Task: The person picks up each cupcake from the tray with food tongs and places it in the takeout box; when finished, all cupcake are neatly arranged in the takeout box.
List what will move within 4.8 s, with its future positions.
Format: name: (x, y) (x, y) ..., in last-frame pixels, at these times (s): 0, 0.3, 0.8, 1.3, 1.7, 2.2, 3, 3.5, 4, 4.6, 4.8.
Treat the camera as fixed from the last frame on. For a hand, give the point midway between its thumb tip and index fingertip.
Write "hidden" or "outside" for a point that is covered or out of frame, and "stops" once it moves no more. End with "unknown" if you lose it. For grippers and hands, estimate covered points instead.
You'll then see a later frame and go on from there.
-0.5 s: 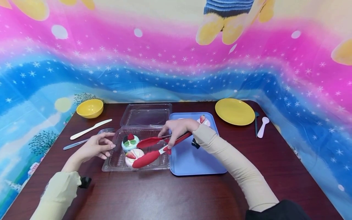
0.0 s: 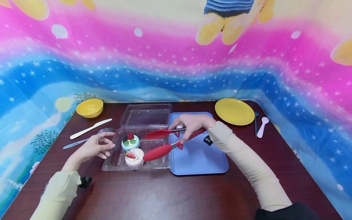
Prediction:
red food tongs: (176, 138) (197, 127) (231, 124) (230, 130) (227, 132) (226, 131) (225, 132) (225, 132) (225, 128) (214, 120) (205, 120)
pink cupcake with strawberry: (202, 124) (202, 124) (202, 124) (202, 124) (202, 124) (202, 124) (202, 124) (202, 124) (202, 120) (189, 111) (179, 112)
right hand: (172, 136) (193, 126) (228, 124) (228, 130) (225, 132) (223, 132) (221, 132) (221, 132) (222, 129) (212, 120) (203, 120)

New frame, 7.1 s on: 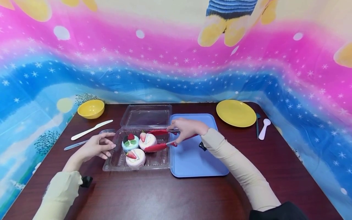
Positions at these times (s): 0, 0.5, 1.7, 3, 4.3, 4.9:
red food tongs: (169, 137) (169, 137) (167, 137) (167, 137) (182, 131) (205, 128)
right hand: (168, 137) (167, 137) (164, 136) (164, 137) (180, 130) (203, 127)

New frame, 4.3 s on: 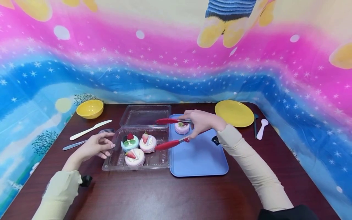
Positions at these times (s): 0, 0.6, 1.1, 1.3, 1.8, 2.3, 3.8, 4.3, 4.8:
red food tongs: (181, 131) (204, 128) (205, 128) (203, 128) (201, 130) (200, 131) (202, 132) (202, 131) (198, 127)
pink cupcake with strawberry and green garnish: (182, 127) (182, 127) (182, 127) (182, 127) (182, 127) (182, 127) (183, 127) (183, 126) (176, 122)
right hand: (180, 130) (202, 127) (205, 129) (203, 129) (200, 131) (199, 132) (200, 133) (200, 132) (196, 128)

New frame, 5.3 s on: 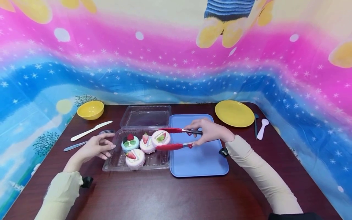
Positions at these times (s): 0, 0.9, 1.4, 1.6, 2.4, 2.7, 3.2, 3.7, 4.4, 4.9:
red food tongs: (186, 137) (178, 141) (175, 140) (174, 139) (171, 138) (170, 137) (167, 136) stops
pink cupcake with strawberry and green garnish: (161, 139) (156, 152) (155, 154) (155, 155) stops
right hand: (185, 137) (177, 141) (173, 139) (172, 138) (168, 135) (167, 134) (164, 135) stops

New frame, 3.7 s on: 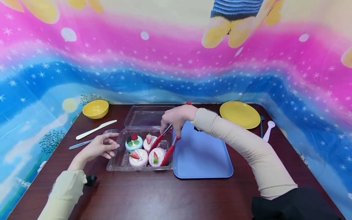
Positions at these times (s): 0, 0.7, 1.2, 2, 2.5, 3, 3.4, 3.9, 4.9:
red food tongs: (171, 137) (170, 137) (170, 137) (170, 138) (169, 138) (169, 138) (172, 129) (199, 118) (260, 142)
right hand: (167, 136) (167, 136) (167, 136) (167, 136) (166, 137) (166, 137) (169, 128) (197, 117) (257, 136)

